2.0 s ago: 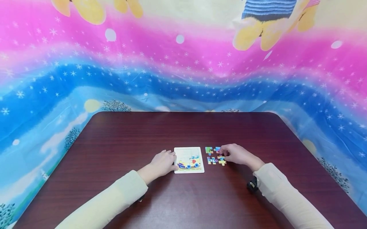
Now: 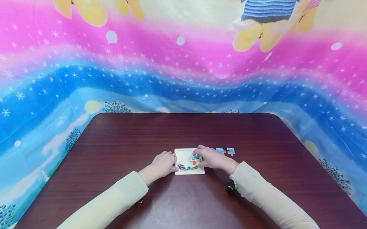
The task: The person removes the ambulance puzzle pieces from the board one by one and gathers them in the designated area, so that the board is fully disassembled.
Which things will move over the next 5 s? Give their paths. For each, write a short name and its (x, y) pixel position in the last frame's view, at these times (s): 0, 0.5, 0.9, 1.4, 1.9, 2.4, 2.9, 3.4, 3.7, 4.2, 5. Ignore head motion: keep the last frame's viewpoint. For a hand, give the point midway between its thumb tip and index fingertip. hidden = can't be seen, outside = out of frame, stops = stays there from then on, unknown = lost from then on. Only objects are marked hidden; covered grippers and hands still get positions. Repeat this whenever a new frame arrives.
puzzle piece with red cross and blue windows: (196, 160) (195, 160) (196, 158) (206, 154) (219, 155) (231, 159) stops
right hand: (197, 162) (197, 162) (199, 160) (208, 156) (222, 157) (233, 161) (236, 162) (235, 163) (234, 161) (213, 156) (185, 168)

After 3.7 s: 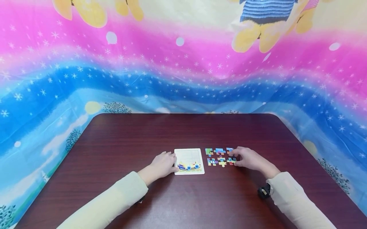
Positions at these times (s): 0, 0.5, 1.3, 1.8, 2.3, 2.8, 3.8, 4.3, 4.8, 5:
corner puzzle piece with blue bumper: (181, 167) (181, 167) (181, 168) (182, 167) (182, 166) (182, 165) (206, 166) (214, 172) (214, 171) (214, 175)
right hand: (233, 161) (213, 156) (185, 168) (184, 170) (185, 166) (184, 164) (209, 164) (216, 169) stops

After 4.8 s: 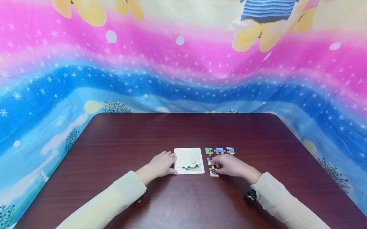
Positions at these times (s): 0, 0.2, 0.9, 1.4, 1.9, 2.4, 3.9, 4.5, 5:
yellow edge puzzle piece with blue wheel: (189, 167) (189, 167) (189, 167) (189, 167) (189, 167) (189, 167) (189, 166) (195, 163) (215, 164)
right hand: (216, 169) (215, 168) (196, 167) (192, 168) (191, 168) (191, 167) (194, 167) (199, 164) (221, 165)

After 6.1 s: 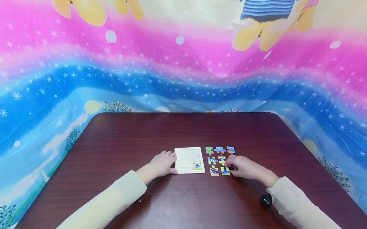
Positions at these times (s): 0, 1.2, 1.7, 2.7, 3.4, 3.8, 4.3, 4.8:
yellow corner puzzle piece with blue wheel: (197, 165) (197, 165) (197, 165) (197, 164) (202, 161) (212, 160) (232, 162) (238, 170)
right hand: (230, 171) (202, 167) (200, 169) (201, 167) (204, 163) (216, 162) (234, 164) (240, 171)

